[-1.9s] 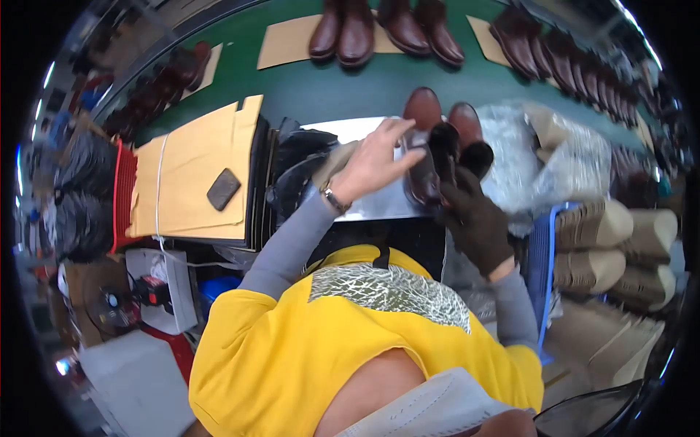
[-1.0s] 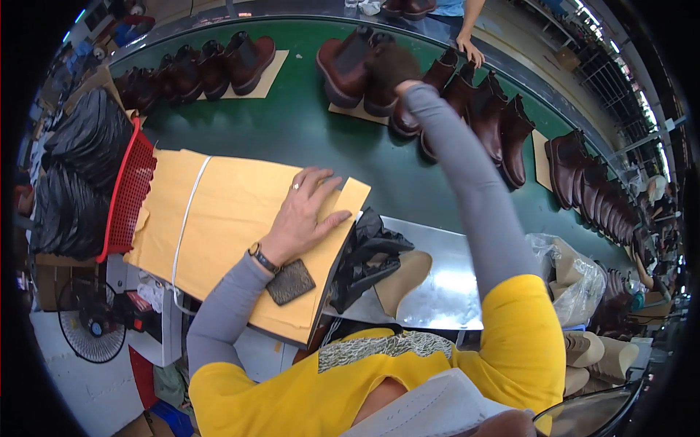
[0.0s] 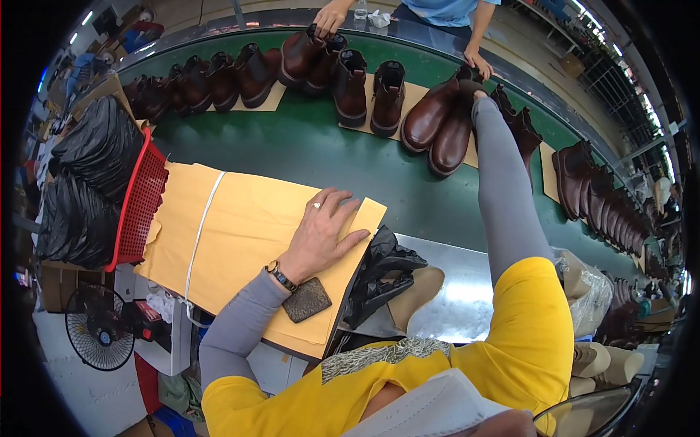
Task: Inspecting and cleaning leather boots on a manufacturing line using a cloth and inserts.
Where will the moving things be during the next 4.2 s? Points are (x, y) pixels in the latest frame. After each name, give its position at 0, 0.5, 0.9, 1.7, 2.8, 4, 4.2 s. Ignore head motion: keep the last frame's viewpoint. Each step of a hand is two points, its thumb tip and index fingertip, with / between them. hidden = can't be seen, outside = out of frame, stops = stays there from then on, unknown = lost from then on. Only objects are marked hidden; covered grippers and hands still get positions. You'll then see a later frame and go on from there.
brown leather ankle boot: (429, 113) (489, 157) (483, 283) stops
brown leather ankle boot: (454, 131) (542, 190) (511, 315) stops
beige cardboard shoe insert: (416, 295) (416, 295) (416, 295) (405, 332) (390, 236) (392, 254) (375, 273)
crumpled black tissue paper: (381, 273) (381, 273) (381, 273) (381, 273) (381, 273) (410, 268) (410, 268)
left hand: (365, 233)/(358, 200) (358, 217)/(353, 191) (490, 305)/(495, 268) (405, 337)/(403, 321) (391, 270)/(399, 258) (416, 283)/(402, 250) (482, 283)/(486, 255)
right hand: (453, 92)/(454, 91) (541, 144)/(528, 130) (528, 307)/(538, 293) (438, 363)/(463, 332) (358, 341)/(365, 323) (395, 316)/(408, 286) (449, 371)/(456, 347)

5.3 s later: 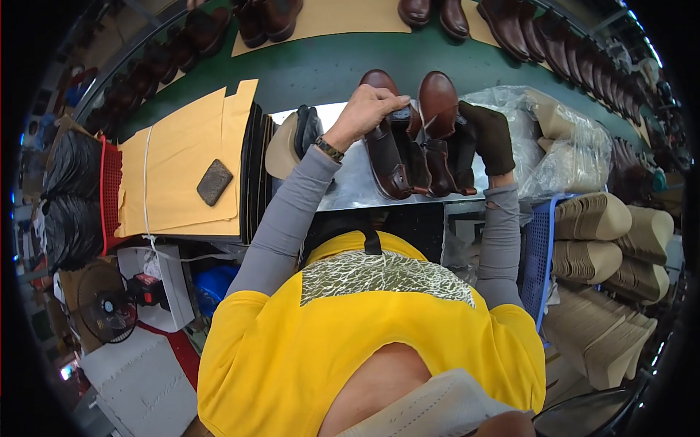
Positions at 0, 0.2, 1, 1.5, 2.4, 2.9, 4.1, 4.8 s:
brown leather ankle boot: (389, 142) (388, 134) (404, 153) (388, 137) stops
beige cardboard shoe insert: hidden hidden (664, 228) (668, 146) (491, 122) (156, 138) (153, 108) (352, 8)
small dark rectangular block: (214, 182) (214, 182) (214, 182) (214, 182) (214, 182) (214, 182) (306, 52) (424, 6)
left hand: (407, 98)/(397, 115) (411, 95)/(398, 106) (490, 138)/(493, 126) (579, 137)/(579, 133) (465, 135)/(463, 92) (161, 145)/(144, 133) (171, 121)/(165, 93) (370, 28)/(385, 19)
right hand: (461, 121)/(456, 102) (462, 118)/(459, 100) (666, 258)/(666, 246) (671, 238)/(682, 219) unknown

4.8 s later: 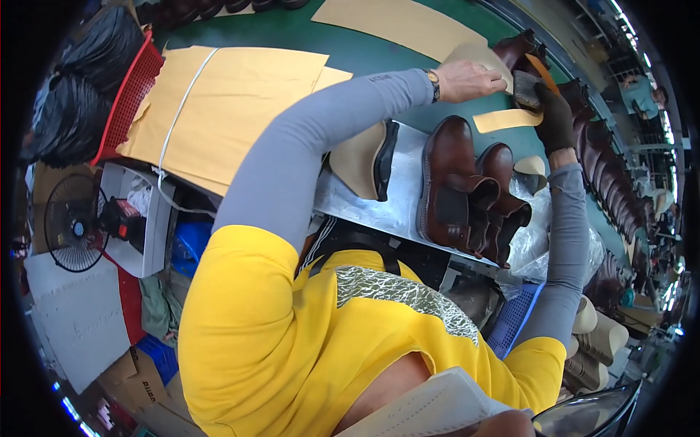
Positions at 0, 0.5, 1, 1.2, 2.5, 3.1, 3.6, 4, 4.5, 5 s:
beige cardboard shoe insert: (479, 60) (474, 113) (454, 93) stops
small dark rectangular block: (526, 90) (493, 98) hidden hidden hidden hidden hidden hidden hidden hidden
yellow wrapping paper sheet: (224, 109) (224, 109) (260, 135) (240, 120) (177, 101) (290, 39) (285, 61) (381, 17) outside (137, 231)
left hand: (482, 86)/(498, 87) (455, 101)/(463, 104) (258, 172)/(276, 117) (251, 200)/(250, 171) (233, 147)/(210, 119) (227, 120)/(189, 95) (221, 123)/(189, 96) (223, 123)/(185, 104) (195, 117)/(184, 93) (151, 254)/(120, 247)
right hand: (534, 89)/(532, 83) (495, 99)/(489, 90) (348, 107)/(325, 93) (286, 142)/(264, 139) (197, 96)/(185, 78) (342, 3)/(333, 1) (363, 37)/(354, 30) (453, 28)/(442, 11) outside (149, 304)/(123, 277)

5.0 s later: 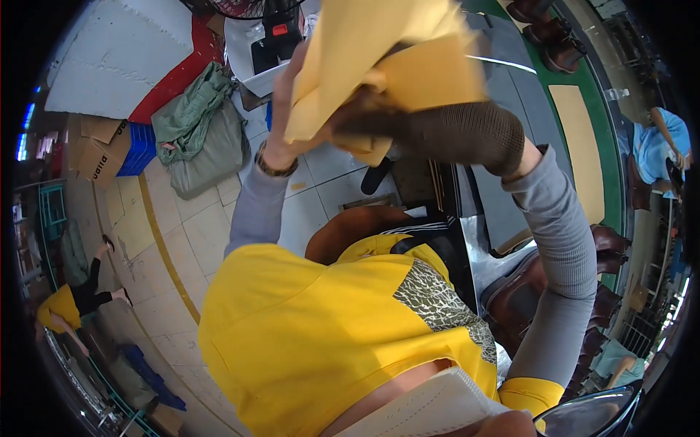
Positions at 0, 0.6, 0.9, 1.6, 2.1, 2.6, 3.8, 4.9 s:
beige cardboard shoe insert: (575, 242) (575, 242) (575, 242) (575, 242) (575, 242) (575, 242) (585, 221) (536, 107)
yellow wrapping paper sheet: (383, 66) (391, 138) (377, 138) (387, 121) stops
left hand: (360, 96)/(349, 48) (395, 115)/(395, 111) (382, 126)/(384, 118) (388, 76)/(392, 79) (397, 62)/(397, 84) (503, 105)/(524, 61) (549, 366)/(627, 330) (502, 134)/(519, 128)
right hand: (344, 144)/(334, 75) (473, 119)/(488, 91) (470, 119)/(487, 93) (465, 94)/(478, 69) (404, 76)/(405, 71) (501, 148)/(535, 126) (577, 239)/(578, 239) (544, 109)/(548, 101)

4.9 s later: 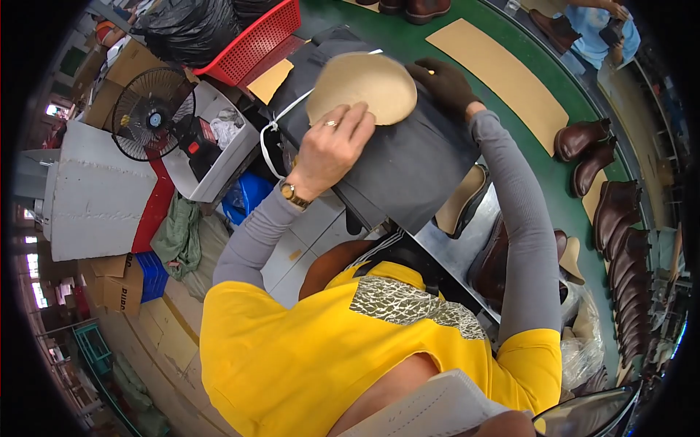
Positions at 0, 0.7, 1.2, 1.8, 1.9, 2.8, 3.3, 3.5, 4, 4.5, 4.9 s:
beige cardboard shoe insert: (363, 90) (354, 122) (383, 108) (373, 62) (369, 66) (369, 65) (510, 136) (578, 196) (550, 124) hidden hidden
small dark rectangular block: hidden hidden (471, 118) (387, 182) (394, 174) stops
black tissue paper sheet: (394, 153) (407, 173) (398, 170) (411, 90) (405, 85) (410, 90) (548, 207) (605, 247) (567, 219) (566, 242) (589, 296)
left hand: (361, 134)/(369, 117) (353, 150)/(369, 133) (385, 147)/(394, 129) (382, 87)/(378, 94) (379, 85)/(376, 93) (371, 105)/(382, 83) (497, 189)/(511, 162) (553, 264)/(581, 207) (589, 249)/(606, 175) (576, 236)/(577, 206) (604, 268)/(619, 255)
right hand: (407, 76)/(417, 63) (429, 110)/(423, 94) (481, 139)/(468, 105) (391, 190)/(386, 163) (387, 152)/(390, 128) (375, 107)/(384, 91) (562, 263)/(576, 219) (554, 286)/(573, 285) (538, 253)/(550, 230) (540, 273)/(589, 272) (565, 325)/(581, 314)

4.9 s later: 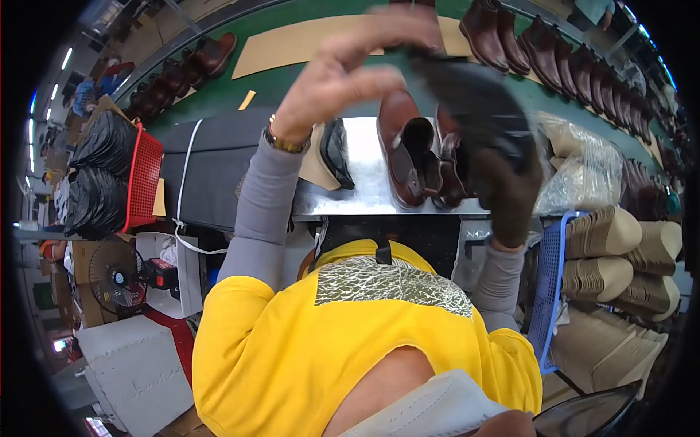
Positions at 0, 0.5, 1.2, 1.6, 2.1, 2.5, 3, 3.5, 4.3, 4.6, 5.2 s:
brown leather ankle boot: (407, 147) (407, 147) (406, 163) (429, 165) (346, 214) (400, 136) (371, 143) (393, 141) (377, 157) stops
beige cardboard shoe insert: (487, 104) (487, 104) (487, 104) (487, 104) (487, 104) (487, 104) (487, 104) (487, 104) (433, 12) (154, 156) (209, 165)
black tissue paper sheet: (476, 104) (557, 146) (482, 202) hidden hidden hidden hidden hidden hidden hidden hidden
left hand: (401, 64)/(416, 39) (500, 133)/(489, 122) (475, 186)/(471, 181) (443, 188)/(440, 145) (217, 303)/(177, 181) (262, 179)/(344, 6) (251, 140)/(337, 34) (385, 88)/(381, 84) (375, 123)/(357, 92) (186, 141)/(172, 133) (238, 191)/(227, 177)
right hand: (483, 153)/(495, 127) (566, 190)/(556, 168) (472, 215)/(486, 201) (434, 200)/(429, 182) (400, 210)/(393, 186) (416, 185)/(407, 157) (419, 218)/(405, 198) (407, 168)/(406, 162) (468, 53)/(455, 28) (264, 178)/(230, 158) (264, 183)/(245, 180)

